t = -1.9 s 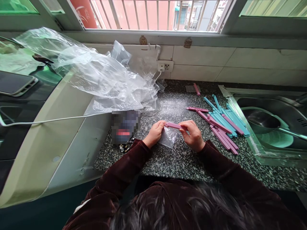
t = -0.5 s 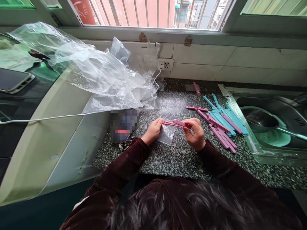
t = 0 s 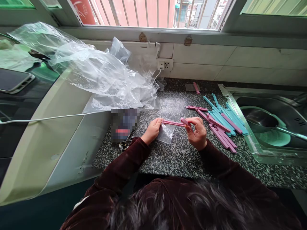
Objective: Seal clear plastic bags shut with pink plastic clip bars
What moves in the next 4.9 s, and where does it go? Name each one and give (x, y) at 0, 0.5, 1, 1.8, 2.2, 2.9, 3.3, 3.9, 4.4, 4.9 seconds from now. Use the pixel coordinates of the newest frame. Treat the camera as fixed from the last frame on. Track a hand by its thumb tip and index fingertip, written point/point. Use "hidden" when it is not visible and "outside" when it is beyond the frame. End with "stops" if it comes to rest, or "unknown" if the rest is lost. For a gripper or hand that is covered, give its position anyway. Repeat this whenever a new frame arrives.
pink plastic clip bar: (177, 123) (180, 122) (185, 122) (186, 121) (185, 121) (184, 122) (184, 123) (184, 123) (185, 123) (186, 121)
small clear plastic bag: (166, 133) (165, 132) (163, 131) (162, 129) (161, 128) (161, 129) (161, 130) (162, 130) (164, 128) (166, 128)
left hand: (163, 117)/(164, 124) (161, 116)/(162, 122) (159, 115)/(160, 121) (157, 114)/(158, 121) (157, 114)/(158, 120) (156, 115)/(158, 121) (156, 116)/(158, 122) (159, 116)/(160, 120) (164, 121)/(163, 119) (166, 121)/(164, 122)
right hand: (186, 125)/(184, 123) (190, 123)/(189, 121) (192, 123)/(191, 120) (195, 122)/(193, 120) (194, 122)/(192, 120) (188, 124)/(188, 121) (180, 126)/(182, 122) (181, 125)/(182, 125) (183, 124)/(183, 123) (184, 122)/(185, 122)

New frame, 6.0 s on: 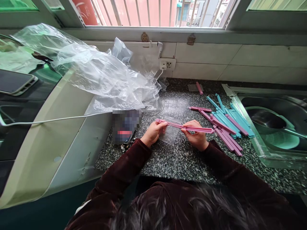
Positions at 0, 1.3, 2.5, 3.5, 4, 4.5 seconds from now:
pink plastic clip bar: (184, 128) (182, 128) (177, 125) (174, 125) stops

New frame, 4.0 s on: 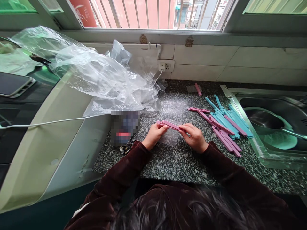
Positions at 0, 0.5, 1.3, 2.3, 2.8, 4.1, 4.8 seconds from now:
pink plastic clip bar: (171, 126) (172, 126) (173, 127) (176, 131) (174, 129) (179, 122) (173, 126)
small clear plastic bag: (170, 134) (170, 134) (171, 134) (173, 137) (172, 136) (176, 131) (171, 134)
left hand: (170, 125)/(167, 130) (171, 126)/(167, 130) (168, 123)/(164, 127) (173, 128)/(169, 129) (171, 127)/(168, 128) (173, 132)/(171, 137) (171, 127)/(168, 129)
right hand: (181, 131)/(177, 128) (181, 131)/(177, 129) (181, 130)/(178, 128) (181, 127)/(182, 131) (178, 133)/(180, 134) (185, 126)/(187, 128) (177, 133)/(178, 131)

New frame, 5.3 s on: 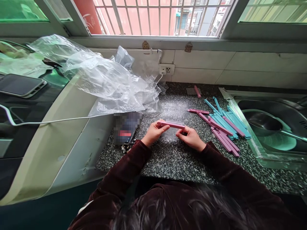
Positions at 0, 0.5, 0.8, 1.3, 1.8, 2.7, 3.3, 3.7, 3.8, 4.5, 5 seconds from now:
pink plastic clip bar: (173, 125) (174, 125) (179, 116) (193, 96) (194, 89) stops
small clear plastic bag: (171, 132) (173, 130) (178, 122) (188, 102) (188, 91) stops
small crinkled clear plastic bag: (163, 89) (163, 89) (163, 89) (163, 89) (163, 89) (164, 94) (175, 111) (177, 131) (175, 134) (178, 141) (178, 140)
left hand: (171, 126)/(168, 128) (173, 125)/(171, 125) (180, 117)/(177, 118) (183, 100)/(182, 101) (187, 97)/(187, 94) (165, 99)/(165, 93) (171, 105)/(171, 113) (173, 130)/(169, 135) (171, 132)/(167, 137) (175, 142)/(170, 147) (174, 138)/(170, 143)
right hand: (176, 133)/(177, 136) (182, 129)/(182, 127) (188, 121)/(190, 122) (197, 102)/(198, 103) (194, 94)/(197, 95) (165, 90)/(165, 91) (179, 113)/(181, 116) (180, 139)/(178, 139) (179, 142)/(177, 142) (181, 132)/(183, 135) (184, 131)/(187, 136)

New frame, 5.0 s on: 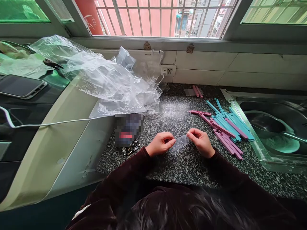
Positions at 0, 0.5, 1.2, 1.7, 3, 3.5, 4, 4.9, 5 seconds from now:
small crinkled clear plastic bag: (181, 142) (181, 140) (179, 135) (184, 131) (180, 138) (180, 139) (179, 141) (179, 136) (179, 136)
left hand: (176, 140)/(172, 145) (175, 138)/(175, 141) (172, 131)/(170, 137) (175, 138)/(176, 133) (174, 136)/(173, 137) (174, 135)/(171, 138) (175, 137)/(173, 140) (175, 132)/(172, 136) (175, 132)/(172, 136)
right hand: (187, 133)/(189, 138) (188, 133)/(192, 138) (187, 136)/(187, 139) (193, 131)/(194, 133) (187, 137)/(187, 141) (189, 135)/(191, 140) (187, 137)/(186, 133) (184, 137)/(185, 138) (185, 135)/(186, 139)

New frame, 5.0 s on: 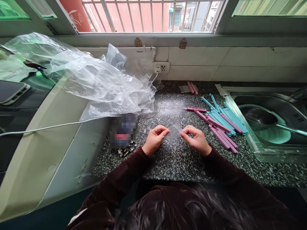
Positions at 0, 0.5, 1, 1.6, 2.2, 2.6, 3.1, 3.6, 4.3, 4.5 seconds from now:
small crinkled clear plastic bag: (175, 134) (173, 140) (174, 139) (175, 140) (175, 141) (175, 141) (175, 142) (175, 141) stops
left hand: (170, 130)/(168, 134) (171, 132)/(169, 135) (171, 131)/(167, 136) (173, 135)/(170, 139) (175, 137)/(171, 139) (174, 137)/(171, 140) (174, 138)/(172, 141) (172, 137)/(171, 140) stops

